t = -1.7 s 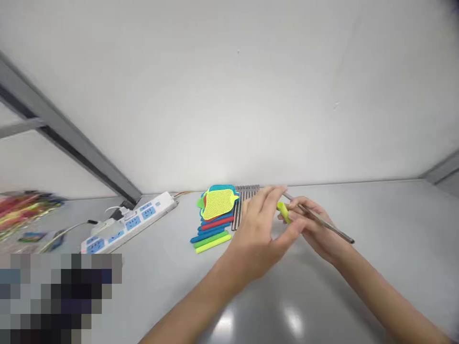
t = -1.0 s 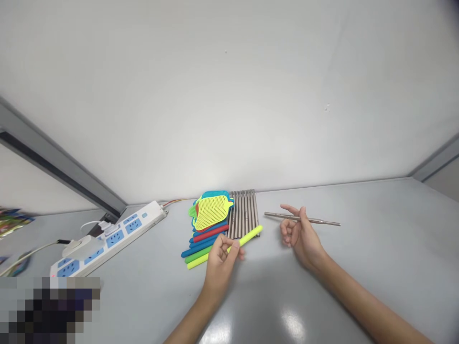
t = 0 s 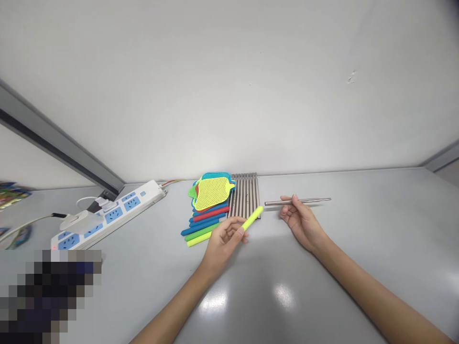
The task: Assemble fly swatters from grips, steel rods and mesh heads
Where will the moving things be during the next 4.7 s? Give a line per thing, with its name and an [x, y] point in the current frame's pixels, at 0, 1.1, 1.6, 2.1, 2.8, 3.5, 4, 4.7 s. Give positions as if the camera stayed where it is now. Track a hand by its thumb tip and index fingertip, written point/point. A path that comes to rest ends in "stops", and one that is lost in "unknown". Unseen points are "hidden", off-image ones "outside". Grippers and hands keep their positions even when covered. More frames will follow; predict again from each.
lime green grip: [250, 221] [259, 245] [259, 245] [259, 245] [262, 234] [241, 224] [243, 220] [243, 218]
steel rod: [298, 202] [298, 202] [298, 203] [298, 201] [300, 201] [293, 216] [296, 216] [302, 217]
black smartphone: [57, 299] hidden hidden [36, 311] stops
right hand: [295, 196]/[283, 198] [300, 194]/[289, 200] [301, 194]/[289, 200] [300, 194]/[289, 200] [300, 195]/[289, 199] [287, 212]/[274, 205] [293, 200]/[288, 214] [299, 201]/[293, 215]

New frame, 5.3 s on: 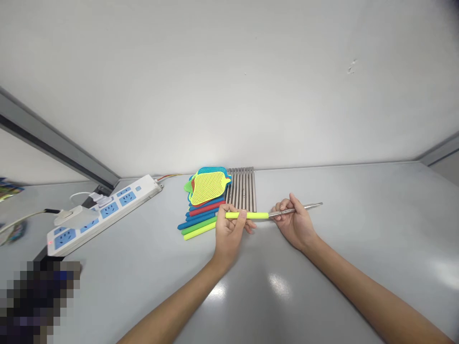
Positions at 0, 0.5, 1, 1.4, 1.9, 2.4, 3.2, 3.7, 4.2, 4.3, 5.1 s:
lime green grip: [247, 216] [261, 228] [267, 239] [270, 245] [268, 233] [255, 229] [250, 225] [254, 228] [255, 231] stops
steel rod: [296, 209] [302, 209] [304, 211] [306, 212] [308, 193] [276, 177] [257, 184] [268, 188] [269, 193] [269, 193] [264, 197]
left hand: [245, 211]/[237, 213] [262, 224]/[261, 224] [272, 244]/[278, 235] [272, 251]/[284, 242] [267, 240]/[278, 223] [256, 224]/[258, 240] [250, 218]/[253, 236] [255, 222]/[255, 239] [255, 225]/[256, 243] [255, 226]/[256, 243] [252, 227]/[255, 245]
right hand: [292, 193]/[287, 210] [310, 192]/[294, 208] [311, 193]/[296, 206] [307, 194]/[299, 207] [309, 173]/[297, 190] [268, 150]/[271, 162] [247, 167]/[255, 186] [273, 148]/[279, 161] [271, 154]/[280, 169] [270, 155]/[279, 171] [267, 165]/[272, 181]

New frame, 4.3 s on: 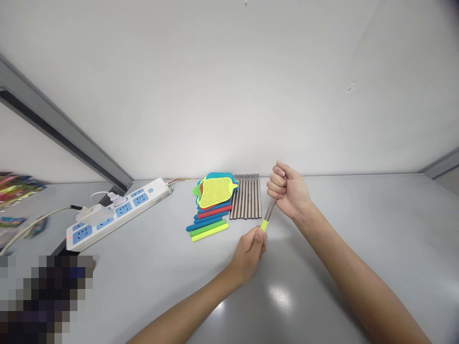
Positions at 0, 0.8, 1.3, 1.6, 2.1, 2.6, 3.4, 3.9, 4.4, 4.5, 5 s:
lime green grip: [261, 235] [259, 236] [259, 237] [258, 238] [258, 237] [257, 235] [256, 239] [253, 245] [251, 251] [252, 251] [251, 257]
steel rod: [275, 198] [270, 202] [269, 204] [268, 204] [268, 204] [265, 202] [265, 205] [260, 208] [258, 212] stops
left hand: [261, 229]/[262, 247] [259, 230]/[261, 248] [259, 231]/[261, 249] [258, 231]/[261, 250] [257, 229]/[260, 249] [257, 225]/[266, 237] [256, 224]/[259, 241] [253, 222]/[259, 241] [253, 220]/[258, 234] [254, 221]/[259, 233] [253, 226]/[259, 239]
right hand: [277, 162]/[285, 177] [274, 171]/[279, 187] [272, 175]/[276, 191] [273, 176]/[276, 194] [271, 178]/[274, 195] [270, 174]/[272, 190] [262, 179]/[273, 200] [260, 182]/[269, 202] [257, 184]/[262, 203] [257, 184]/[257, 202] [242, 197]/[231, 199]

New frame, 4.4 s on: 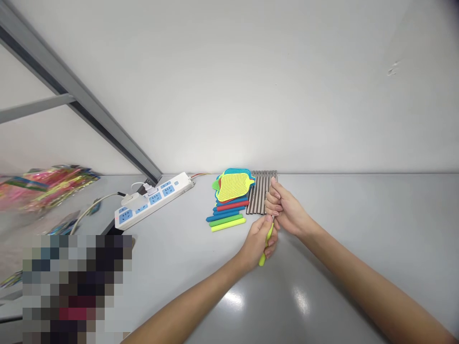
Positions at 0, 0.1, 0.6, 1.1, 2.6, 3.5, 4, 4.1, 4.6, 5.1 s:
lime green mesh head: [234, 185] [234, 185] [234, 185] [234, 185] [233, 188] [233, 189] [235, 186] [237, 176] [286, 155] [319, 209]
right hand: [275, 179]/[279, 198] [276, 178]/[275, 196] [259, 190]/[248, 192] [258, 189]/[248, 190] [256, 182]/[253, 188] [250, 179]/[246, 175] [252, 175]/[251, 173] [255, 171]/[255, 171] [308, 142]/[304, 150] [312, 194]/[314, 192]

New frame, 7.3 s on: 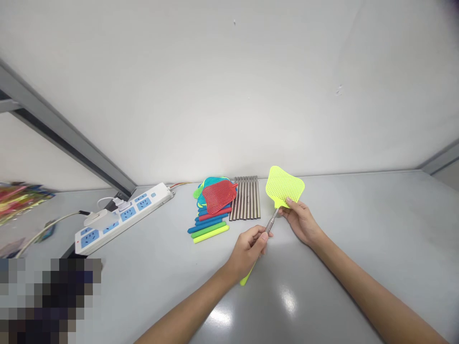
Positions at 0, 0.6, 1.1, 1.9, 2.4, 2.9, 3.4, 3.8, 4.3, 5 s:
lime green grip: [251, 267] [252, 267] [252, 267] [248, 272] [245, 272] [243, 274] [246, 279] [246, 288] [243, 293] [246, 287]
steel rod: [270, 224] [270, 224] [269, 225] [266, 228] [264, 232] [262, 233] [266, 236] [264, 241] stops
lime green mesh head: [285, 186] [285, 188] [289, 188] [284, 192] [282, 195] [280, 194] [284, 200] stops
left hand: [267, 234]/[273, 237] [269, 235]/[271, 237] [269, 235]/[268, 236] [265, 232]/[273, 234] [263, 231]/[274, 237] [261, 229]/[271, 241] [266, 233]/[272, 247] [264, 234]/[267, 249] [263, 236]/[265, 250] [266, 233]/[271, 247]
right hand: [288, 199]/[284, 202] [289, 200]/[283, 202] [289, 201]/[285, 205] [283, 208]/[284, 222] [281, 212]/[286, 230] [279, 212]/[282, 232] [279, 208]/[279, 216] [275, 212]/[278, 231] [274, 215]/[277, 237] [270, 219]/[274, 236]

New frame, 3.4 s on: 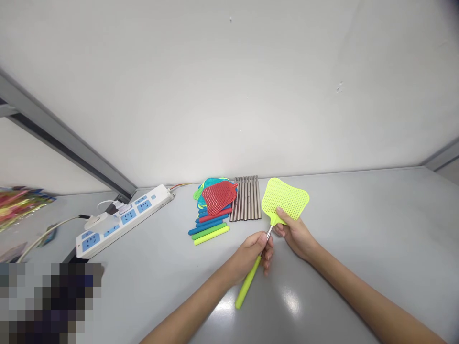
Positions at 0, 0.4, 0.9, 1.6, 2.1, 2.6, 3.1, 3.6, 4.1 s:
lime green grip: [248, 281] [248, 290] [245, 295] [248, 289] [253, 292] [261, 283] [258, 288] [262, 299] [262, 302]
steel rod: [268, 237] [265, 242] [263, 247] [266, 245] [266, 249] [278, 243] [278, 244] [279, 248] [275, 249]
lime green mesh head: [285, 201] [282, 204] [282, 205] [283, 203] [283, 206] [298, 205] [299, 208] [297, 209] [291, 210]
left hand: [267, 234]/[273, 248] [265, 235]/[269, 250] [264, 237]/[266, 251] [267, 234]/[272, 248] [269, 234]/[275, 249] [276, 243]/[286, 262] [280, 245]/[276, 264] [283, 253]/[278, 274] [282, 253]/[278, 273]
right hand: [280, 208]/[280, 216] [276, 213]/[279, 232] [275, 216]/[279, 238] [271, 220]/[276, 237] [268, 222]/[270, 231] [284, 210]/[281, 231] [281, 213]/[273, 238] [283, 216]/[269, 247] [277, 219]/[264, 248]

